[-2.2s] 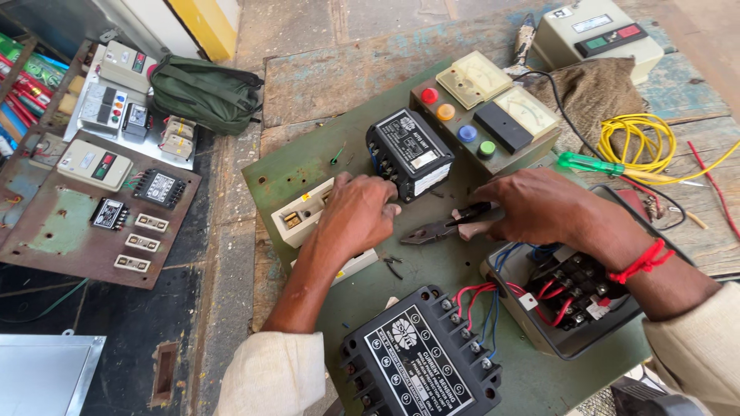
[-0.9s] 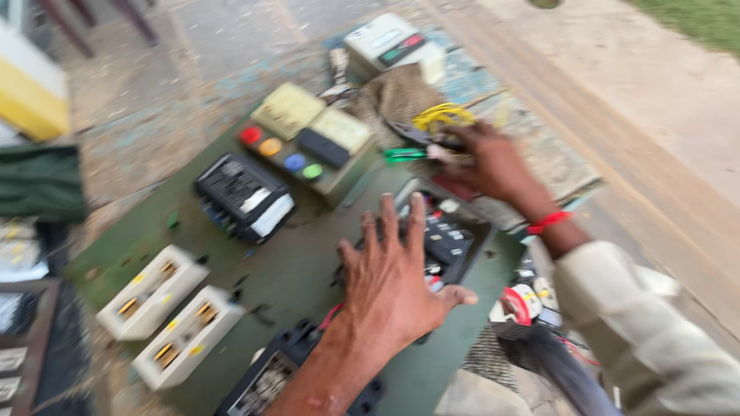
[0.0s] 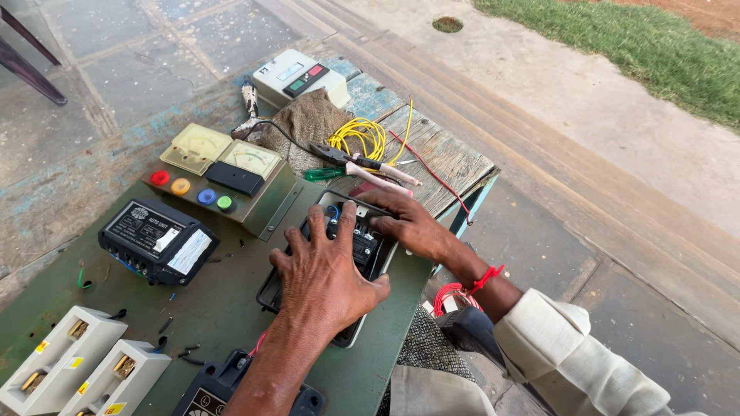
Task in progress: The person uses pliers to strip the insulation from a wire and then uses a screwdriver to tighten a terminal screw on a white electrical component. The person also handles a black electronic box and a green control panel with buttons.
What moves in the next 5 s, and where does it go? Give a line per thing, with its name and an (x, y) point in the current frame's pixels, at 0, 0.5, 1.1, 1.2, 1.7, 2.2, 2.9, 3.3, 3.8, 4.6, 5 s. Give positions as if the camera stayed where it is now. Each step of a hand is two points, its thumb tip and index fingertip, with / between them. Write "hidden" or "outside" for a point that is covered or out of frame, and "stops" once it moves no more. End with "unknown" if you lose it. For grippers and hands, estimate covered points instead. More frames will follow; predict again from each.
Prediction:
green control panel board with mounted components: (208, 295) (207, 268) (230, 301) (230, 297) (219, 303) (225, 304) (212, 296) (209, 292) (211, 292) (160, 301) (164, 314)
left hand: (381, 287)/(347, 201) (379, 293)/(351, 200) (241, 365)/(192, 336) (239, 377)/(178, 360) outside/(167, 386) outside/(170, 392) outside/(159, 371) (273, 349)/(204, 335) (247, 350)/(219, 344) (124, 393)/(118, 372) (75, 385)/(80, 361)
right hand: (375, 226)/(357, 198) (392, 235)/(364, 198) (342, 228)/(326, 206) (337, 223)/(320, 209) (334, 213)/(322, 211) (352, 216)/(340, 220) (341, 252)/(327, 257) (312, 168)/(312, 161) (266, 164)/(259, 173) (281, 182)/(265, 171) (313, 275)/(317, 240)

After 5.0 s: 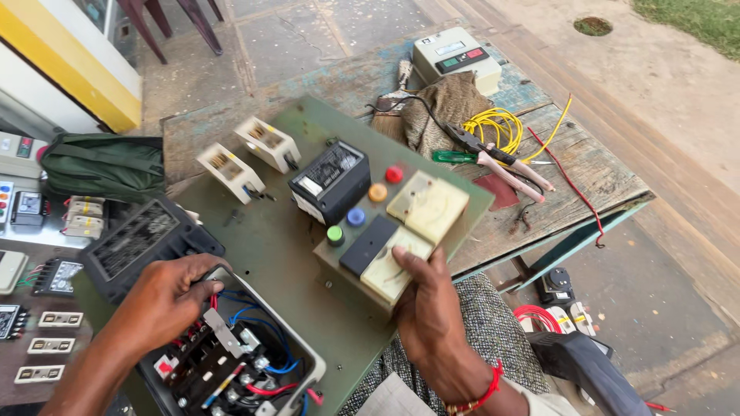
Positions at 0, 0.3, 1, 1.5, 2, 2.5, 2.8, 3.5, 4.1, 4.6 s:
pink-handled pliers: (493, 158) (493, 158) (493, 158) (493, 158) (493, 158) (497, 161) (505, 161) (504, 169) (511, 175) (500, 177)
green control panel board with mounted components: (283, 248) (288, 246) (284, 247) (303, 247) (309, 247) (291, 259) (291, 256) (282, 254) (270, 255) (270, 255)
left hand: (218, 285)/(224, 270) (226, 284)/(233, 271) (330, 324)/(309, 257) (404, 315)/(376, 222) (392, 336)/(379, 246) (427, 332)/(387, 242) (425, 330)/(387, 241) (420, 324)/(383, 243) (434, 349)/(405, 277) (441, 354)/(454, 305)
right hand: (399, 247)/(408, 219) (397, 274)/(408, 244) (444, 299)/(449, 287) (438, 254)/(452, 205) (454, 298)/(463, 233) (472, 172)/(476, 146) (482, 171)/(486, 147) (464, 168)/(461, 151) (461, 180)/(458, 156) (462, 189)/(457, 168)

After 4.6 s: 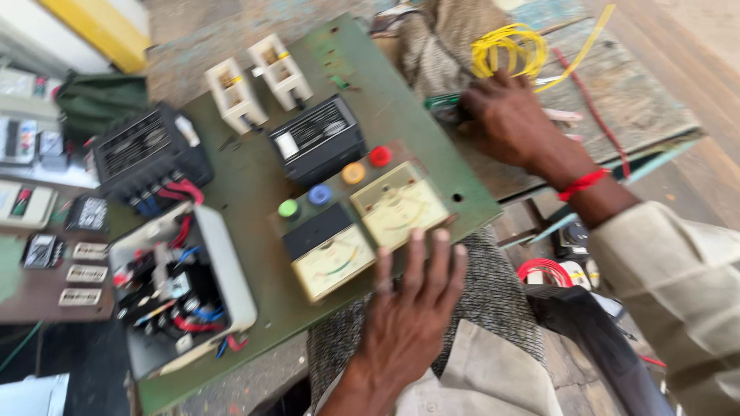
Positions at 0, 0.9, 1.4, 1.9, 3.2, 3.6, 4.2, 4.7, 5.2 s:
pink-handled pliers: (515, 116) (546, 115) (570, 121) (615, 96) (369, 231) (370, 162) (435, 25) (445, 3) outside
green control panel board with mounted components: (266, 196) (291, 195) (290, 188) (247, 200) (216, 62) (194, 38) (133, 23) stops
left hand: (438, 293)/(452, 244) (397, 270)/(425, 243) (385, 268)/(418, 230) (339, 292)/(379, 221) (219, 48)/outside outside outside outside outside
right hand: (471, 128)/(467, 104) (551, 89)/(533, 95) (570, 108)/(535, 112) (630, 75)/(574, 72) (368, 283)/(347, 226) (387, 226)/(347, 159) (454, 109)/(392, 27) (478, 81)/(395, 14) (433, 71)/(432, 9)

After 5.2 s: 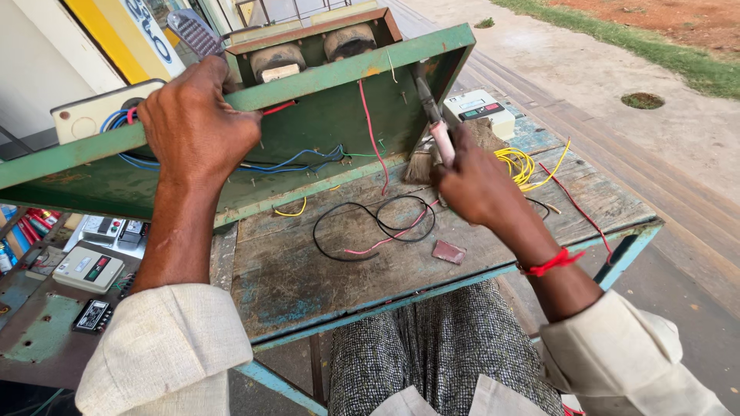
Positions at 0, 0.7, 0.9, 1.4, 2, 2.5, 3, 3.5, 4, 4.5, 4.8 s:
pink-handled pliers: (441, 132) (434, 141) (433, 141) (450, 131) (417, 118) (425, 121) (419, 147) (411, 148) (420, 147) (414, 147) (422, 149)
left hand: (230, 107)/(226, 96) (227, 110)/(224, 96) (226, 108)/(221, 95) (305, 101)/(297, 56) (307, 83)/(301, 42) (310, 84)/(302, 47) (304, 87)/(290, 61) stops
right hand: (436, 172)/(438, 140) (458, 168)/(407, 147) (460, 170)/(408, 144) (454, 159)/(469, 123) (449, 144)/(408, 123) (452, 145)/(414, 121) (435, 172)/(406, 149) (436, 166)/(400, 146) (426, 177)/(421, 158) (428, 170)/(399, 150) (428, 178)/(416, 164)

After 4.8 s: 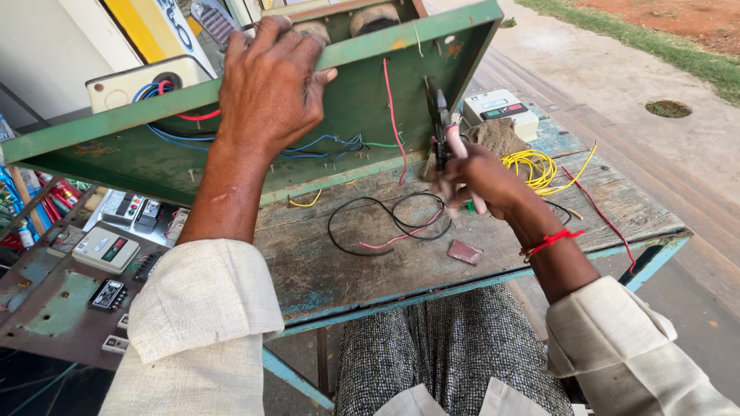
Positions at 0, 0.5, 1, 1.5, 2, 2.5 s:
pink-handled pliers: (447, 138) (449, 137) (447, 214) (435, 230) stops
green control panel board with mounted components: (266, 118) (267, 118) (278, 116) (266, 116) (281, 135) (294, 179)
left hand: (326, 77)/(318, 46) (327, 75)/(316, 46) (334, 68)/(326, 41) (323, 80)/(318, 47) (323, 120)/(312, 104) (335, 184)/(327, 176)
right hand: (447, 170)/(435, 156) (444, 171)/(453, 149) (442, 220)/(455, 214) (442, 91)/(425, 111) (442, 100)/(429, 106) (453, 143)/(433, 142)

